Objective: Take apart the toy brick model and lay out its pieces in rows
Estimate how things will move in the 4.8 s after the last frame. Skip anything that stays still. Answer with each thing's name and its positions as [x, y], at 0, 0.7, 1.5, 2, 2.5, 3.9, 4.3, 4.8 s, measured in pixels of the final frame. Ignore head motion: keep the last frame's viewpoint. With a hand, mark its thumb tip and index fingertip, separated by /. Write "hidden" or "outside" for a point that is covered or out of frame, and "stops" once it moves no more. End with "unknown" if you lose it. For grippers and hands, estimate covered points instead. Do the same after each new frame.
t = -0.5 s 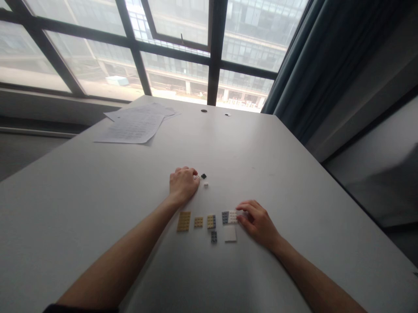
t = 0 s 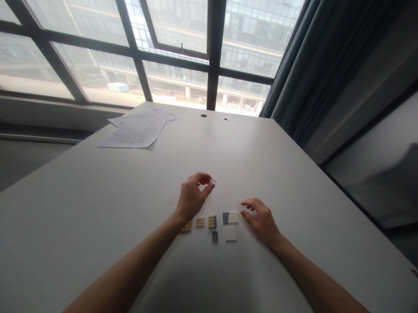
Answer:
white curved piece: [213, 182] [240, 200] [231, 205] stops
small white brick: [206, 187] [206, 187] [206, 187] [206, 187] [208, 187] [239, 228] stops
left hand: [212, 182]/[210, 179] [210, 213]/[210, 209] [184, 209]/[184, 201] [184, 209]/[186, 202] stops
right hand: [243, 212]/[240, 206] [242, 198]/[242, 200] [233, 202]/[231, 205] [231, 197]/[227, 196] [212, 187]/[208, 189] [241, 228]/[240, 231] [241, 226]/[239, 228] [234, 199]/[231, 195]

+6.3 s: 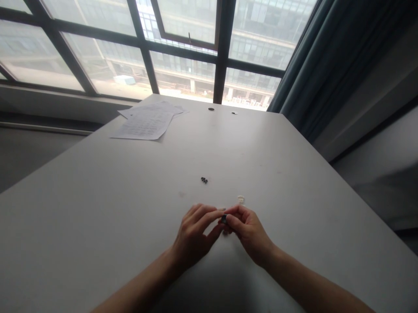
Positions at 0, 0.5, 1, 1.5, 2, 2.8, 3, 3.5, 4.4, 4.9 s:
black square brick: [224, 219] [234, 239] [227, 244] [226, 243] [225, 241] stops
small dark clip piece: [202, 179] [202, 179] [202, 179] [202, 179] [202, 179] [202, 179] [202, 179] [202, 179] [205, 177] [206, 192]
small dark clip piece: [206, 182] [206, 182] [206, 182] [206, 182] [206, 182] [206, 182] [206, 182] [206, 182] [206, 182] [215, 184]
left hand: [221, 223]/[225, 216] [231, 238]/[229, 246] [229, 246]/[220, 249] [227, 247]/[224, 249] [225, 243]/[218, 245] [223, 237]/[221, 243] [220, 238]/[224, 242] [205, 196]/[204, 188] [207, 179]/[208, 179] [204, 194]/[206, 193]
right hand: [226, 216]/[225, 216] [235, 246]/[235, 243] [230, 248]/[234, 252] [234, 248]/[234, 249] [233, 250]/[227, 243] [233, 243]/[231, 246] [233, 241]/[229, 243] [233, 244]/[230, 242] [236, 201]/[232, 193] [215, 184]/[213, 187]

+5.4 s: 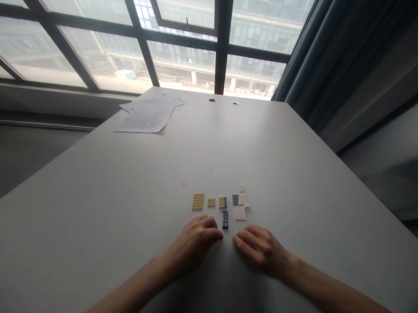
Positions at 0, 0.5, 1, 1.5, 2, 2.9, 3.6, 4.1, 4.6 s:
white curved piece: [242, 189] [242, 189] [242, 189] [242, 189] [242, 189] [242, 189] [243, 187] [280, 184] [281, 185]
small dark clip piece: [211, 207] [216, 237] [222, 238] [229, 238] [234, 228] stops
small dark clip piece: [224, 200] [237, 237] [233, 239] [233, 237] [236, 229] stops
left hand: [220, 237]/[224, 245] [216, 244]/[212, 237] [222, 240]/[224, 241] [223, 245]/[226, 244] [231, 250]/[233, 231] [212, 230]/[207, 237] [188, 216]/[192, 201] stops
right hand: [240, 244]/[234, 246] [242, 242]/[236, 233] [234, 240]/[234, 239] [237, 240]/[234, 239] [242, 233]/[237, 230] [252, 223]/[248, 222] [250, 195]/[240, 188] [291, 191]/[280, 186] [241, 221]/[241, 202]

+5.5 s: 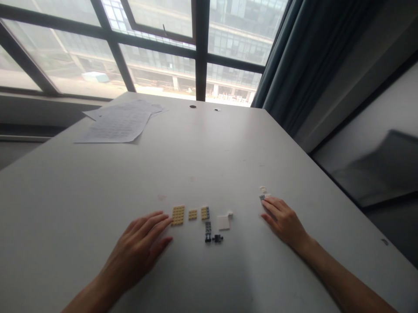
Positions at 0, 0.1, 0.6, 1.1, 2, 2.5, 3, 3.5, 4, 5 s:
large tan plate: [178, 216] [178, 216] [178, 216] [179, 215] [214, 194] [242, 205] [247, 207] stops
small tan plate: [193, 215] [193, 215] [193, 215] [193, 215] [220, 195] [248, 207] [253, 209] stops
tan and gray plate: [205, 213] [205, 213] [205, 213] [206, 212] [227, 193] [254, 206] [260, 209] hidden hidden [263, 211]
left hand: [168, 237]/[172, 221] [168, 237]/[173, 221] [171, 239]/[176, 222] [176, 261]/[185, 220] [221, 228]/[220, 199] [255, 248]/[247, 211] [262, 249]/[252, 211] [251, 217]/[247, 195] [250, 217]/[248, 203] [203, 239]/[210, 220]
right hand: [262, 214]/[260, 203] [264, 214]/[262, 203] [240, 226]/[238, 210] [196, 246]/[199, 217] [222, 213]/[223, 200] [252, 227]/[250, 212] [260, 229]/[258, 215] [254, 231]/[251, 212] [254, 232]/[251, 213] [245, 238]/[238, 221]

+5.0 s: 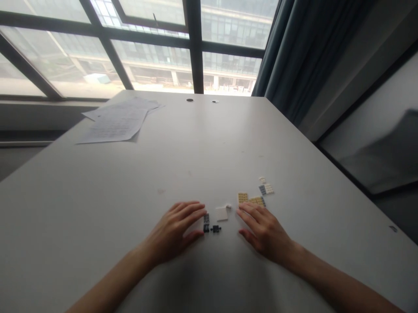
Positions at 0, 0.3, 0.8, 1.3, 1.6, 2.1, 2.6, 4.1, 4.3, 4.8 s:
small gray plate: [206, 218] [206, 219] [208, 216] [208, 215] [208, 214] hidden hidden [250, 218] stops
white square tile: [222, 214] [222, 214] [222, 214] [222, 214] [222, 214] [222, 213] [260, 218] stops
small white brick: [229, 207] [229, 207] [228, 205] [268, 196] [271, 196] [272, 200] stops
small dark clip piece: [214, 230] [214, 230] [214, 230] [214, 230] [214, 230] [214, 230] hidden hidden [259, 233] [257, 236]
small dark clip piece: [218, 230] [218, 230] [218, 230] [218, 230] [218, 230] [218, 230] hidden [263, 233] [263, 234] [260, 237]
left hand: [200, 230]/[207, 213] [199, 263]/[211, 224] [203, 247]/[213, 218] [200, 247]/[211, 219] [200, 247]/[211, 218] [202, 248]/[211, 218] [250, 261]/[248, 225] [267, 300]/[268, 238] [254, 298]/[259, 237] [61, 247]/[78, 208]
right hand: [242, 229]/[235, 212] [233, 222]/[226, 209] [233, 211]/[226, 210] [272, 199]/[267, 199] [275, 200]/[271, 199] [222, 230]/[214, 217] [264, 235]/[256, 221] [283, 238]/[274, 224] [286, 235]/[278, 224] [301, 193]/[285, 183]

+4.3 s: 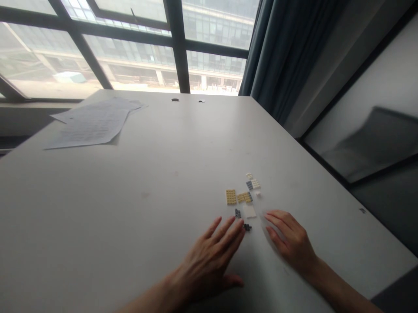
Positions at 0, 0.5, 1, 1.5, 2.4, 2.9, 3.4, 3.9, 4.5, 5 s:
large tan plate: [231, 197] [231, 197] [231, 197] [231, 197] [163, 204] hidden hidden hidden hidden hidden
gray and white plate: [253, 184] [253, 184] [253, 184] [253, 184] [172, 189] hidden hidden hidden hidden hidden
black square brick: [195, 228] [195, 228] [195, 228] [195, 228] [195, 228] [195, 228] [152, 219] hidden hidden hidden
left hand: [242, 290]/[246, 231] [26, 264]/[47, 219] outside/[172, 246] outside/[172, 245] [175, 220]/[166, 185] [148, 204]/[155, 190] [133, 203]/[127, 183] [120, 194]/[133, 182] [116, 227]/[98, 193] [123, 205]/[116, 186]
right hand: [271, 227]/[264, 217] [283, 186]/[269, 178] [210, 308]/[186, 243] [210, 299]/[190, 243] [173, 199]/[167, 182] [154, 205]/[155, 185] [137, 236]/[148, 187] [106, 230]/[131, 184] [129, 205]/[134, 187] [123, 195]/[122, 189]

